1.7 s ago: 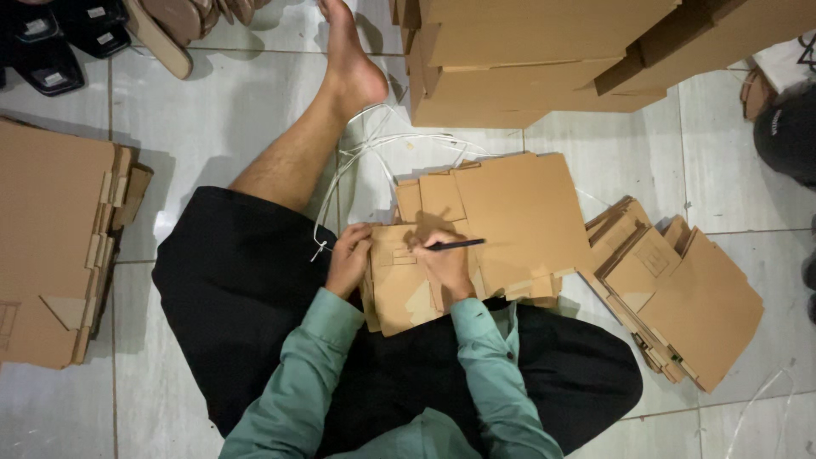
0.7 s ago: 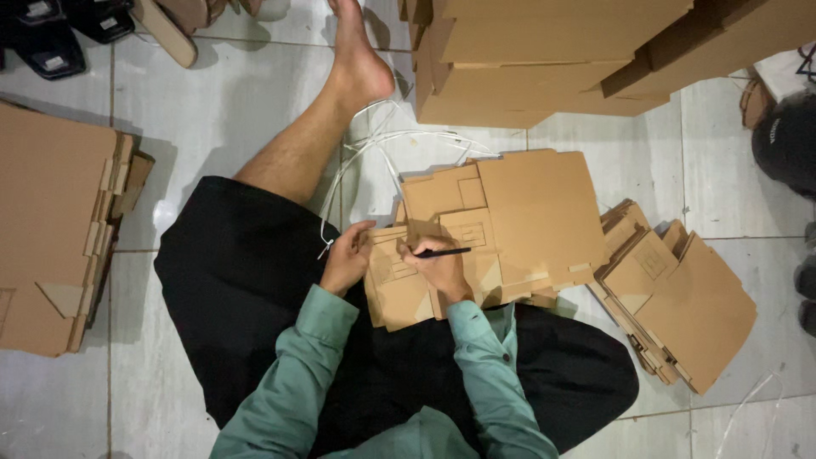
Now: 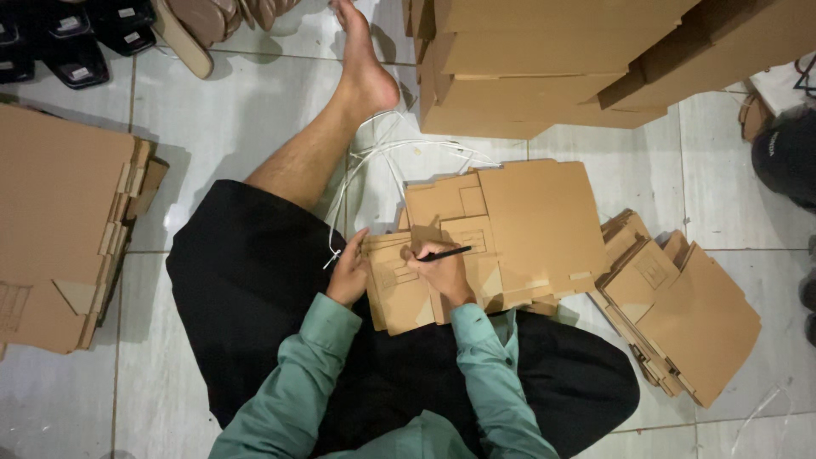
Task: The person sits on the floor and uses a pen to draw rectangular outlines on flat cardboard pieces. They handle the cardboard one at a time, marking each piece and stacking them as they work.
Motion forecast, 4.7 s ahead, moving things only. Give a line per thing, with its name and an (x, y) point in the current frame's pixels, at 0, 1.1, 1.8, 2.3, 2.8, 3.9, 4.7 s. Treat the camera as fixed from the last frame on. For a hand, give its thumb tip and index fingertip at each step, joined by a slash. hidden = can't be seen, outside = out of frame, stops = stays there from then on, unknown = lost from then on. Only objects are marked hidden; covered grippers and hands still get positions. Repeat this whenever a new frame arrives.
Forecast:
black pen: (444, 254) (446, 260) (449, 258) (448, 255) (482, 256) (444, 257) (440, 254)
left hand: (371, 262)/(369, 230) (373, 255)/(376, 232) (373, 256)/(377, 234) (372, 256)/(379, 233) (391, 254)/(374, 239) (385, 253)/(377, 226) (385, 241)/(378, 227)
right hand: (406, 253)/(421, 262) (407, 261)/(420, 269) (409, 257)/(423, 266) (410, 257)/(427, 266) (442, 242)/(454, 255) (403, 247)/(416, 258) (404, 246)/(418, 255)

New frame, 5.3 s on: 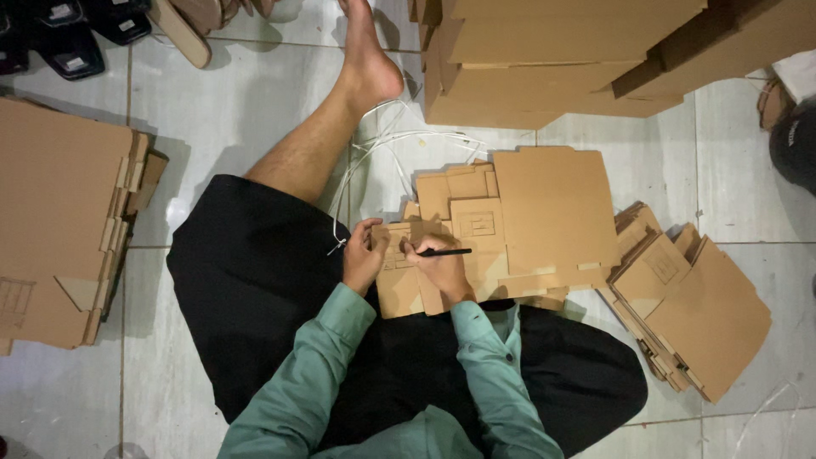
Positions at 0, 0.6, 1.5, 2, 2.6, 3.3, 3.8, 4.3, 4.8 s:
black pen: (444, 252) (447, 249) (445, 249) (476, 248) (460, 250) (447, 248) stops
right hand: (405, 249)/(419, 256) (408, 248)/(422, 256) (407, 248)/(423, 256) (434, 235)/(447, 251) (418, 241)/(429, 251) (410, 239)/(424, 250) stops

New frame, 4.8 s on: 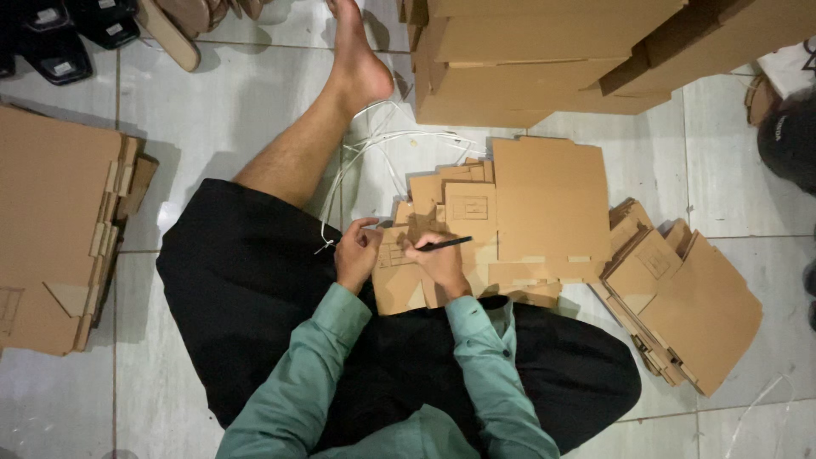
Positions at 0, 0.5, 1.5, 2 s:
black pen: (444, 244) (439, 244) (614, 237) (593, 254)
bunch of flat cardboard box blanks: (502, 226) (503, 226) (506, 229) (527, 237)
left hand: (379, 230)/(374, 222) (377, 231)/(375, 223) (411, 251)/(387, 221) (474, 250)/(456, 221)
right hand: (401, 243)/(418, 253) (403, 245)/(416, 252) (610, 208)/(596, 202) (591, 238)/(601, 236)

